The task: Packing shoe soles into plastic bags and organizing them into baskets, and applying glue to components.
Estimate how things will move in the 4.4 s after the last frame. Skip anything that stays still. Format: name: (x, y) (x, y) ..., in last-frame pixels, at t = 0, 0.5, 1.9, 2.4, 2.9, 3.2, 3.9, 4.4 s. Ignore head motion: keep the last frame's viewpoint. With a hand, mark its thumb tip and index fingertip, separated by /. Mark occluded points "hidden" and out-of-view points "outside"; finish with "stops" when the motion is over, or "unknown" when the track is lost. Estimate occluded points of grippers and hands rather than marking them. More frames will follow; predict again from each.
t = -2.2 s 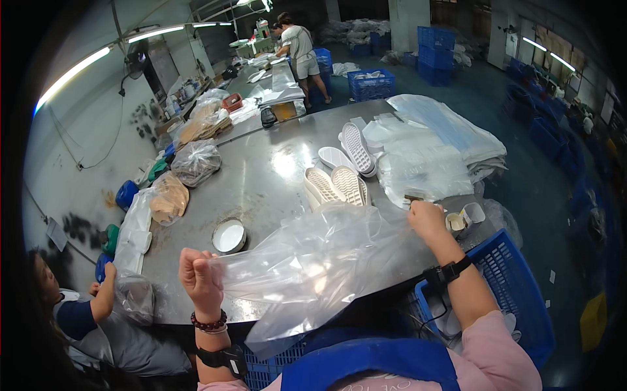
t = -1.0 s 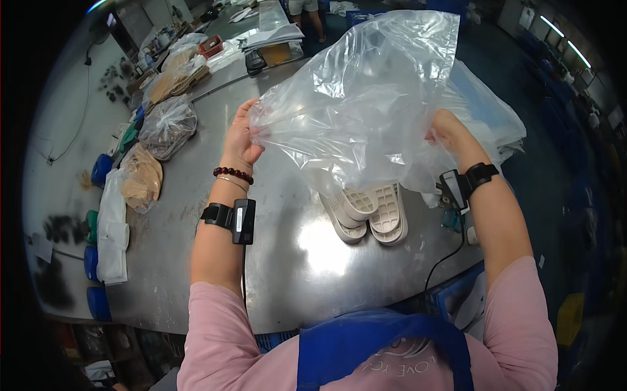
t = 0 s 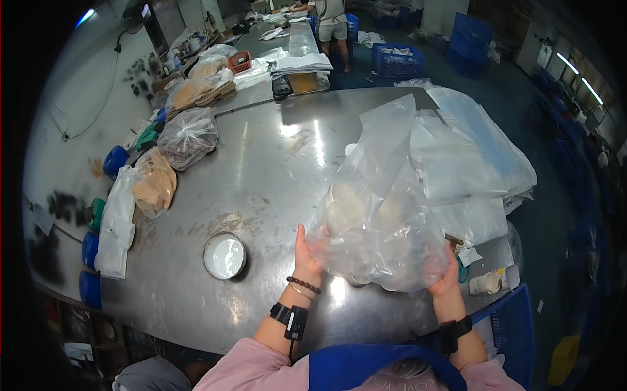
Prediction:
clear plastic bag: (380, 210) (379, 222) (338, 338) (356, 351) (346, 361) (329, 376) outside (382, 360)
bunch of cream shoe soles: (375, 235) (374, 238) (327, 357) outside outside outside outside outside
left hand: (312, 231)/(319, 229) (320, 241)/(327, 245) (306, 373)/(320, 366) outside outside/(115, 338) outside/(95, 376) (415, 377)/(420, 357) outside/(381, 389)
right hand: (442, 248)/(433, 243) (435, 251)/(428, 244) (411, 347)/(416, 336) (434, 269)/(430, 238) (447, 274)/(456, 245) (470, 261)/(457, 231) outside/(427, 379) (385, 270)/(386, 273)

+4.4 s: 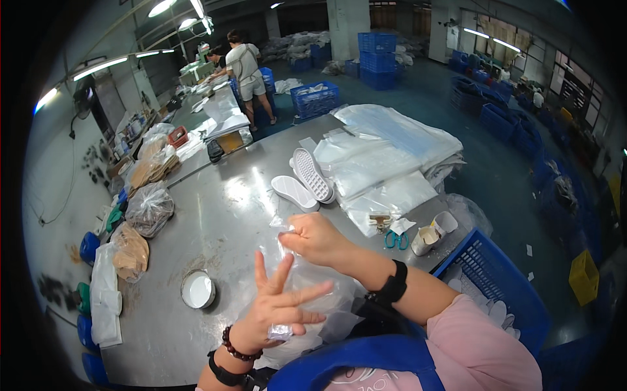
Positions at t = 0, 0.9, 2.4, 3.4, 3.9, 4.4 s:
clear plastic bag: (309, 298) (319, 302) (549, 287) hidden hidden hidden
bunch of cream shoe soles: (306, 318) (310, 319) (543, 310) hidden hidden hidden
metal clip with white pad: (379, 222) (379, 222) (379, 222) (379, 222) (374, 221) (434, 268)
left hand: (309, 320)/(312, 320) (290, 262)/(290, 246) (346, 309)/(346, 299) (369, 230)/(369, 239) (361, 223)/(360, 227) (413, 275)/(417, 271)
right hand: (289, 232)/(298, 239) (305, 263)/(305, 260) (577, 233)/(576, 229) (469, 352)/(474, 345) (474, 369)/(477, 373) (474, 353)/(471, 355)

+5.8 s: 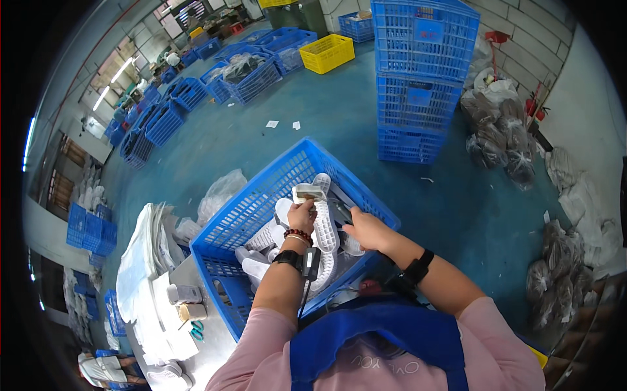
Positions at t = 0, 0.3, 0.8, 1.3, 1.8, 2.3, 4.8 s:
metal clip with white pad: (308, 194) (305, 194) (302, 206) (294, 224) (285, 266) (249, 337) (224, 387)
black corded rotary tool: (341, 211) (367, 206) (351, 217) (338, 220) (342, 215) (331, 217) (337, 200)
left hand: (310, 199)/(307, 198) (301, 200)/(305, 194) (299, 209)/(303, 207) (295, 226)/(295, 226) (291, 265)/(289, 264) (254, 334)/(250, 330) outside
right hand: (347, 227)/(357, 218) (366, 215)/(371, 214) (356, 225)/(365, 224) (342, 234)/(350, 232) (345, 225)/(347, 223) (332, 223)/(332, 221) (339, 201)/(348, 192)

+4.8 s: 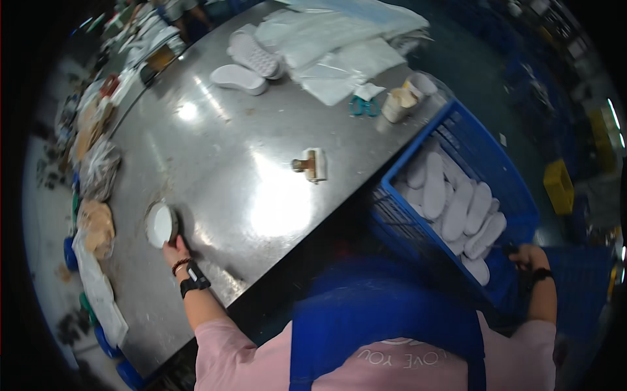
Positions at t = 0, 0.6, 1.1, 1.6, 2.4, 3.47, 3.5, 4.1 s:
black corded rotary tool: (512, 254) (464, 180) (477, 241) (491, 257) (490, 262) hidden hidden hidden
metal bowl of white glue: (162, 225) (188, 193) (416, 157) (470, 111) (438, 81) (434, 65) stops
left hand: (172, 238)/(171, 236) (182, 224)/(185, 220) (370, 177)/(370, 178) (447, 123)/(445, 123) (426, 94)/(425, 97) (329, 340)/(335, 337) (334, 343)/(341, 339) (428, 386)/(426, 384)
right hand: (513, 256)/(519, 263) (462, 191)/(471, 189) (480, 249)/(488, 250) (487, 268)/(489, 263) (486, 269)/(486, 267) (481, 201)/(481, 185) (475, 192)/(473, 176) (358, 352)/(351, 352)

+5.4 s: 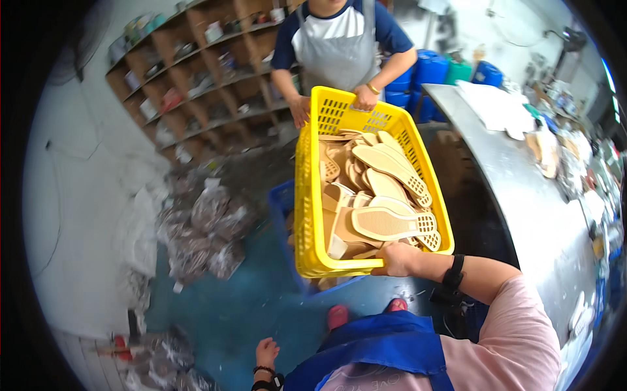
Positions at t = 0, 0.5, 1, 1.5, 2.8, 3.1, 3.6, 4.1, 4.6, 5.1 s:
metal clip with white pad: (544, 343) (544, 343) (544, 343) (544, 343) outside outside outside outside outside outside
yellow basket of tan soles: (370, 184) (371, 198) (446, 167) (489, 153) (489, 153) (489, 153) (489, 153) (489, 153) (489, 153) hidden
left hand: (268, 345)/(267, 342) (267, 309)/(268, 306) (301, 282)/(305, 276) (362, 281)/(363, 282) (395, 388)/(398, 389) outside outside outside outside outside
right hand: (368, 278)/(375, 268) (414, 265)/(423, 246) (514, 234)/(516, 234) (411, 384)/(411, 385) outside outside outside outside outside outside

